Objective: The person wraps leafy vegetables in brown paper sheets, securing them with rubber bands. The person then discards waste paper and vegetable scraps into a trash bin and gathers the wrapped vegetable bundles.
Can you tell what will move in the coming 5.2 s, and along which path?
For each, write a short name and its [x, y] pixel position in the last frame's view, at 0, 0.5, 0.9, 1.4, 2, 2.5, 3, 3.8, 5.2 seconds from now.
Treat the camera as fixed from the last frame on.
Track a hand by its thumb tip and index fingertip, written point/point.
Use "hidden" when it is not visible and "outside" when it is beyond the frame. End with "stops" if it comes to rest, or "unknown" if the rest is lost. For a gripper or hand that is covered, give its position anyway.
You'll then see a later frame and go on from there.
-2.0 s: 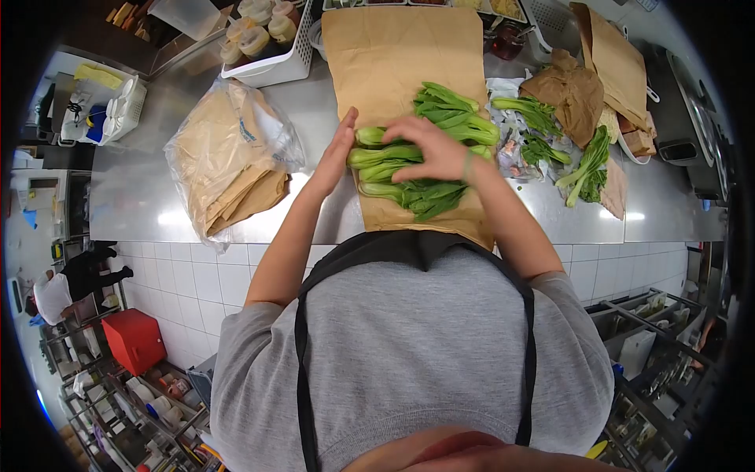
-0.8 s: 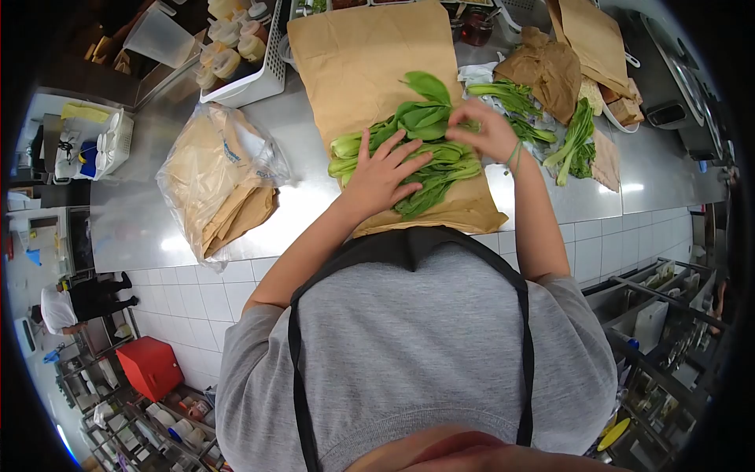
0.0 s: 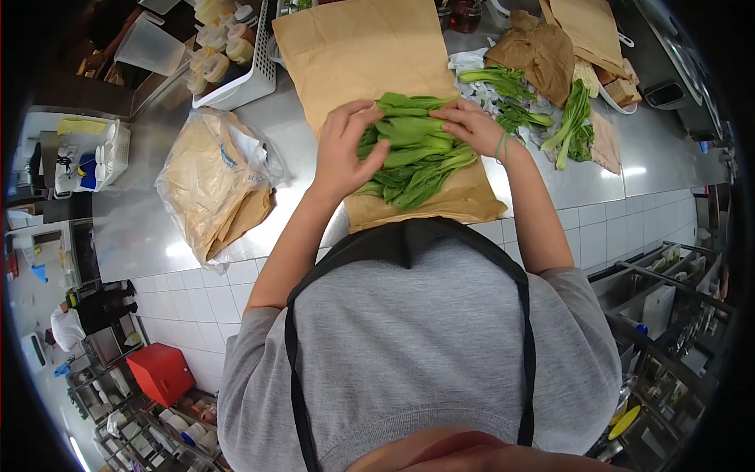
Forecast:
brown paper sheet: [377, 94] [377, 94] [377, 94] [377, 94] [377, 94] [377, 94] [377, 94] [397, 128] [379, 136]
bunch of bok choy: [407, 151] [405, 150] [403, 154] [395, 159] [407, 156] [408, 158] [409, 156] [403, 126] [394, 146]
single head of bok choy: [419, 106] [424, 107] [492, 64] [410, 94] [425, 98] [433, 123] [427, 114] hidden hidden
left hand: [389, 145]/[383, 117] [424, 171]/[428, 131] [422, 167]/[428, 124] [358, 110]/[346, 68] [418, 91]/[423, 77] [423, 98]/[426, 91] [420, 110]/[430, 101] [428, 148]/[438, 136] [374, 192]/[353, 155]
right hand: [443, 130]/[432, 113] [452, 110]/[444, 94] [508, 68]/[517, 44] [416, 117]/[410, 86] [466, 165]/[464, 152] [456, 165]/[462, 154] [441, 151]/[445, 121] [465, 144]/[467, 136] [449, 148]/[452, 149]

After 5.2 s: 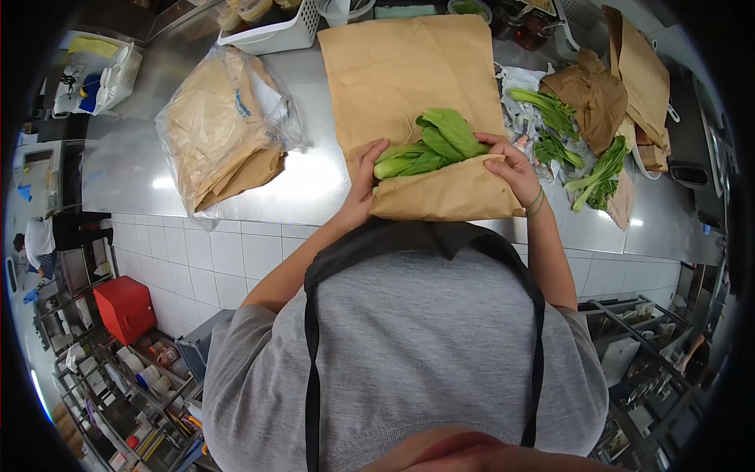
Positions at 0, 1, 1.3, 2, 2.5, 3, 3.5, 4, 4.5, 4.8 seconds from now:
brown paper sheet: [420, 130] [413, 113] [412, 114] [412, 114] [412, 125] [410, 125] [404, 121] [405, 124] [393, 126] [393, 119]
bunch of bok choy: [432, 144] [414, 165] [417, 168] [436, 166] [423, 146] [415, 142] hidden hidden hidden hidden
left hand: [400, 188]/[387, 141] [365, 125]/[357, 99] [369, 124]/[357, 93] [388, 165]/[395, 153] [388, 170]/[398, 156] [388, 196]/[390, 159] [387, 146]/[382, 141] [378, 132]/[382, 122] [390, 190]/[360, 136] [344, 131]/[335, 111]
right hand: [487, 164]/[489, 165] [403, 181]/[381, 150] [398, 180]/[381, 148] [503, 165]/[493, 137] [449, 172]/[459, 166] [432, 148]/[446, 155] [437, 181]/[426, 136] [421, 177]/[387, 135] [413, 171]/[379, 140] [413, 168]/[376, 139]

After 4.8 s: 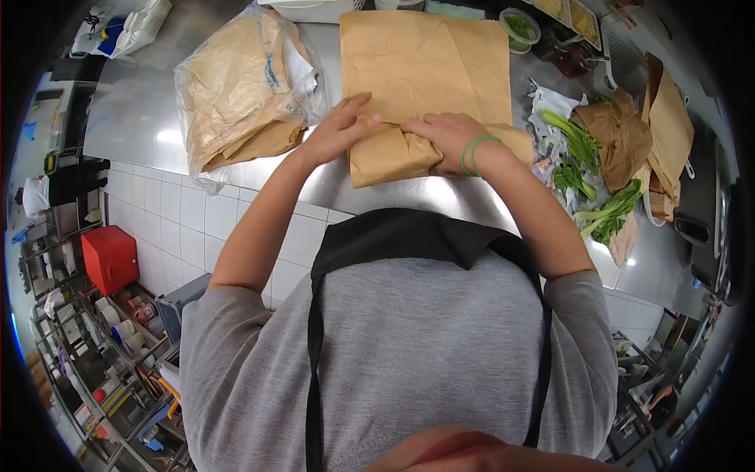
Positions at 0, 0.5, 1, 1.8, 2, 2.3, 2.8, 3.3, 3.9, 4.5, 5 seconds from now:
brown paper sheet: [427, 116] [425, 109] [423, 101] [416, 96] [419, 96] [424, 98] [424, 96] [417, 91] [421, 74] [423, 66] [422, 56]
left hand: [378, 118]/[369, 95] [373, 124]/[380, 91] [388, 131]/[380, 91] [388, 113]/[374, 100] [390, 108]/[378, 96] [389, 106]/[375, 92] [389, 106]/[374, 71] [382, 128]/[381, 80] [383, 105]/[383, 80] [401, 93]/[407, 43] [395, 76]/[396, 33]
right hand: [437, 169]/[407, 132] [430, 157]/[399, 137] [438, 149]/[406, 117] [425, 122]/[413, 90] [423, 114]/[424, 85] [424, 142]/[426, 78] [431, 133]/[424, 90] [424, 115]/[418, 89] [422, 104]/[423, 63] [432, 92]/[427, 54] [428, 76]/[426, 34]

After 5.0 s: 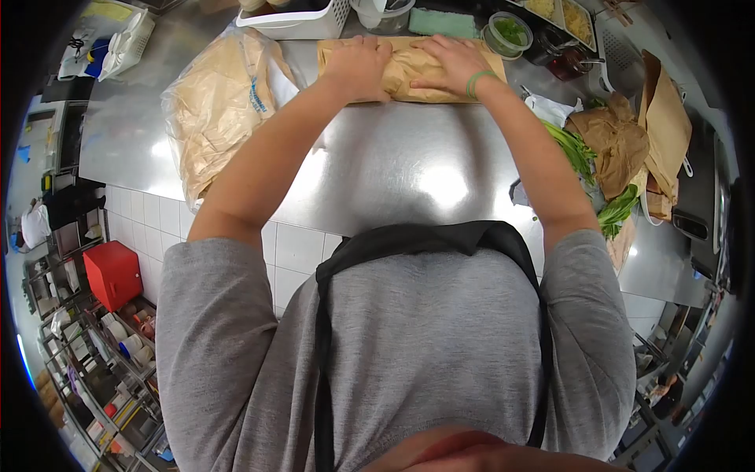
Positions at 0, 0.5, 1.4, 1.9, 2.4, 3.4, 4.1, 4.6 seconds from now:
brown paper sheet: [409, 71] [411, 77] [416, 212] [426, 195] [430, 167] [425, 158] [433, 163] [430, 166]
green rubber band: hidden hidden hidden hidden hidden [495, 199] [477, 166] [466, 188]
left hand: [383, 95]/[382, 49] [381, 101]/[380, 54] [413, 229]/[396, 178] [411, 220]/[406, 175] [435, 174]/[429, 140] [479, 201]/[477, 192] [451, 194]/[460, 152] [416, 172]/[423, 151]
right hand: [417, 93]/[413, 48] [430, 99]/[414, 51] [443, 240]/[431, 187] [458, 218]/[450, 165] [452, 183]/[453, 146] [448, 158]/[444, 138] [439, 178]/[445, 139] [491, 212]/[490, 161]

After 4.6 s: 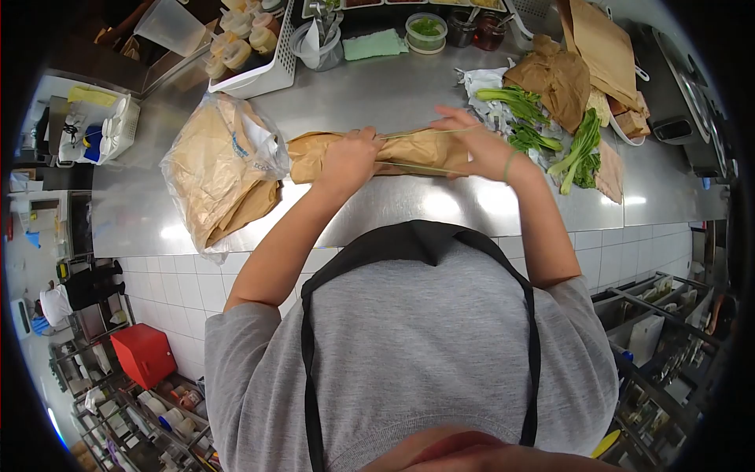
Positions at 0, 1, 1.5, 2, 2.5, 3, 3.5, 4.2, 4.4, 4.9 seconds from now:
brown paper sheet: [383, 153] [356, 115] [308, 126] [189, 174] [206, 175] stops
green rubber band: [422, 163] [390, 142] hidden hidden hidden hidden hidden hidden hidden hidden
crumpled brown paper: [552, 78] [552, 78] [552, 78] [552, 78] [552, 78] [528, 88] [511, 127] stops
loose bok choy leaf: [571, 157] [571, 157] [571, 157] [571, 157] [574, 161] [548, 142] [526, 165] stops
loose bok choy leaf: [583, 144] [583, 144] [583, 144] [583, 144] [583, 144] [583, 144] [592, 134] [531, 106] [558, 119] [558, 119]
lettuce in white printed paper: hidden hidden hidden hidden hidden [585, 116] [585, 116] [585, 116] [585, 116] [612, 104]
left hand: [378, 167]/[377, 146] [360, 132]/[335, 121] [299, 136]/[300, 132] [178, 168]/[176, 169] [188, 164]/[169, 143] [313, 88]/[307, 48] [344, 148]/[343, 117] [391, 180]/[395, 149] [394, 187]/[397, 153] [445, 146]/[419, 120]
right hand: [451, 175]/[430, 129] [463, 170]/[466, 179] [456, 152]/[454, 130] [577, 145]/[578, 139] [580, 125]/[606, 123] [485, 110]/[483, 105] [556, 115]/[565, 114] [535, 128]/[536, 121] [585, 126]/[599, 122] [600, 119]/[615, 108]

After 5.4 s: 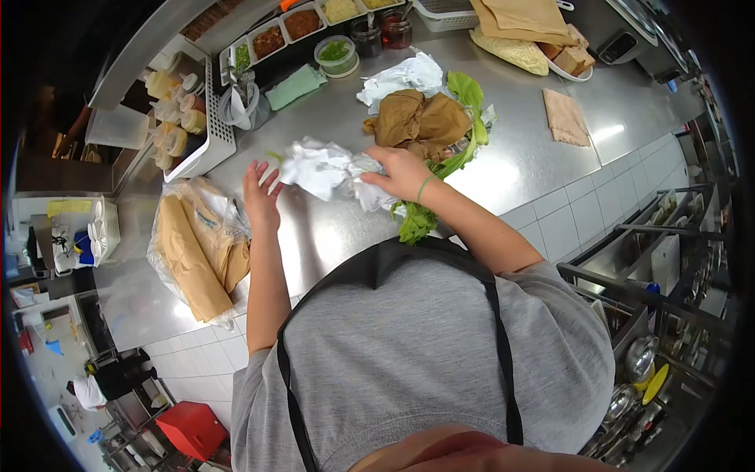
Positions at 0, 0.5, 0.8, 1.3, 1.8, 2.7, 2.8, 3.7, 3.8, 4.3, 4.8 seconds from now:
crumpled brown paper: [418, 123] [500, 69] [473, 95] stops
crumpled white printed paper: [406, 80] [458, 41] [450, 53] stops
loose bok choy leaf: [470, 99] [543, 103] stops
lettuce in white printed paper: [348, 177] [463, 93] [409, 119] [397, 144] [393, 151] [398, 167] [389, 142] [317, 130] [298, 139] [298, 139] [306, 134]
left hand: [250, 168]/[257, 160] [272, 188]/[267, 179] [307, 162]/[278, 141] [389, 179]/[383, 124] [392, 174]/[373, 142] [379, 186]/[391, 150] [358, 173]/[357, 135] [307, 138]/[287, 106] [362, 140]/[348, 108] [447, 245]/[447, 239] [290, 140]/[281, 127]
right hand: [364, 177]/[367, 157] [484, 100]/[494, 86] [447, 121]/[444, 93] [409, 184]/[419, 180] [412, 150]/[417, 146] [464, 98]/[463, 104] [473, 116]/[474, 123] [471, 80]/[459, 80] [430, 102]/[415, 89] [409, 93]/[416, 69] [371, 143]/[369, 124]

